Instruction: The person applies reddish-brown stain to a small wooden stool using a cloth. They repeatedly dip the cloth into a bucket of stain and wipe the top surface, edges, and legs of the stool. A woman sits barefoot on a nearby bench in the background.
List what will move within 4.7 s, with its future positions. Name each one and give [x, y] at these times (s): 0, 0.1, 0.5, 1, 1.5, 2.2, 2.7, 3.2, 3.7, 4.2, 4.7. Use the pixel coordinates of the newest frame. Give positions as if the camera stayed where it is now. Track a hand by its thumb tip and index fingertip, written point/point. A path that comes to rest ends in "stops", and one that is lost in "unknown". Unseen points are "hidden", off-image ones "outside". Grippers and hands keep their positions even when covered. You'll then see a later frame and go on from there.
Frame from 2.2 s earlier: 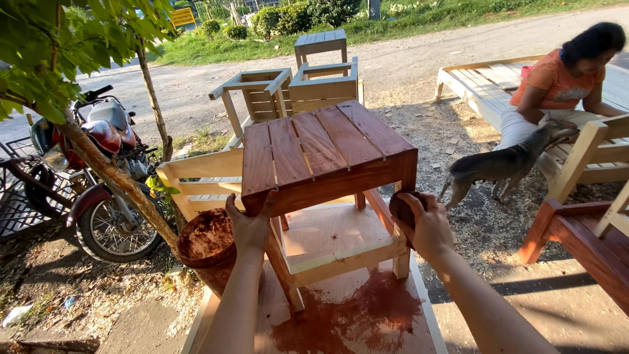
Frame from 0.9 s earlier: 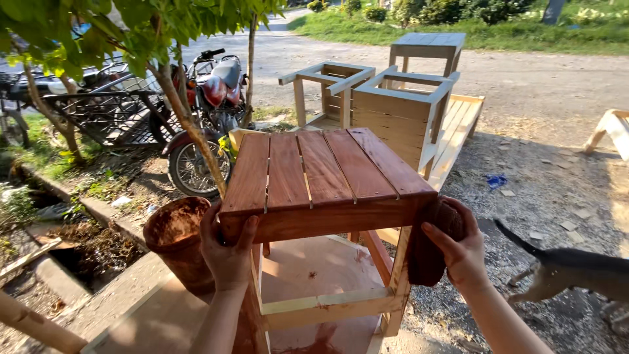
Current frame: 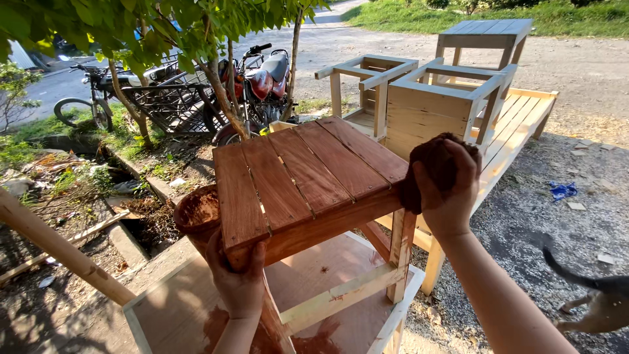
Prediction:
small slatted wooden stool: [314, 221] [315, 221] [310, 217] [315, 210] [317, 220] [319, 228] [321, 214] [308, 209] [294, 214] [276, 210] [269, 214]
stain-soaked brown cloth: [435, 169] [425, 182] [403, 248] [342, 215] [363, 224] [366, 222] [366, 211] [392, 230] [367, 208] [364, 179] [355, 227]
reddish-brown stain bucket: [201, 218] [201, 218] [201, 218] [201, 218] [210, 224] [200, 251] [205, 308] [194, 326] stops
left hand: [262, 244]/[224, 230] [257, 243]/[219, 231] [236, 236]/[204, 229] [180, 237]/[198, 223] [213, 230]/[201, 207] [201, 253]/[206, 248] [198, 318]/[207, 313] [194, 234]/[208, 226] [210, 254]/[194, 253] [199, 283]/[189, 273] [206, 289]/[198, 283]
right hand: [420, 169]/[449, 149] [405, 183]/[430, 165] [393, 253]/[403, 227] [329, 225]/[330, 180] [347, 234]/[353, 191] [349, 230]/[357, 187] [353, 215]/[363, 178] [385, 217]/[392, 194] [357, 199]/[368, 180] [353, 177]/[365, 151] [345, 235]/[353, 215]

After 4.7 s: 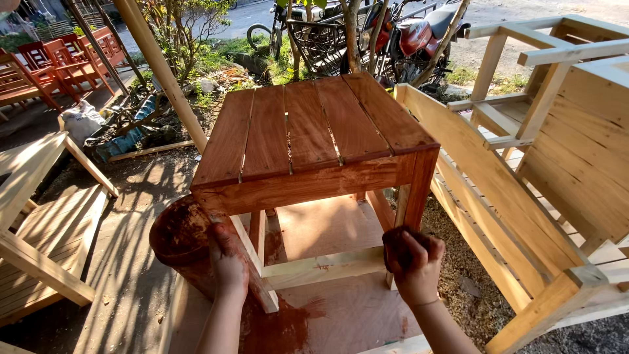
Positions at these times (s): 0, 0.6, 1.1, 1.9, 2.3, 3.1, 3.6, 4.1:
stain-soaked brown cloth: [405, 248] [459, 185] [419, 267] [401, 297] [408, 300] [400, 299] [414, 309] [404, 303]
left hand: [219, 227]/[226, 217] [344, 258]/[332, 242] [352, 262]/[332, 269] [354, 262]/[332, 268] stops
right hand: [390, 250]/[406, 232] [436, 184]/[481, 166] [407, 263]/[437, 256] [392, 307]/[413, 285] [394, 311]/[417, 291] [389, 314]/[414, 287] [419, 318]/[402, 288] [412, 317]/[397, 294]

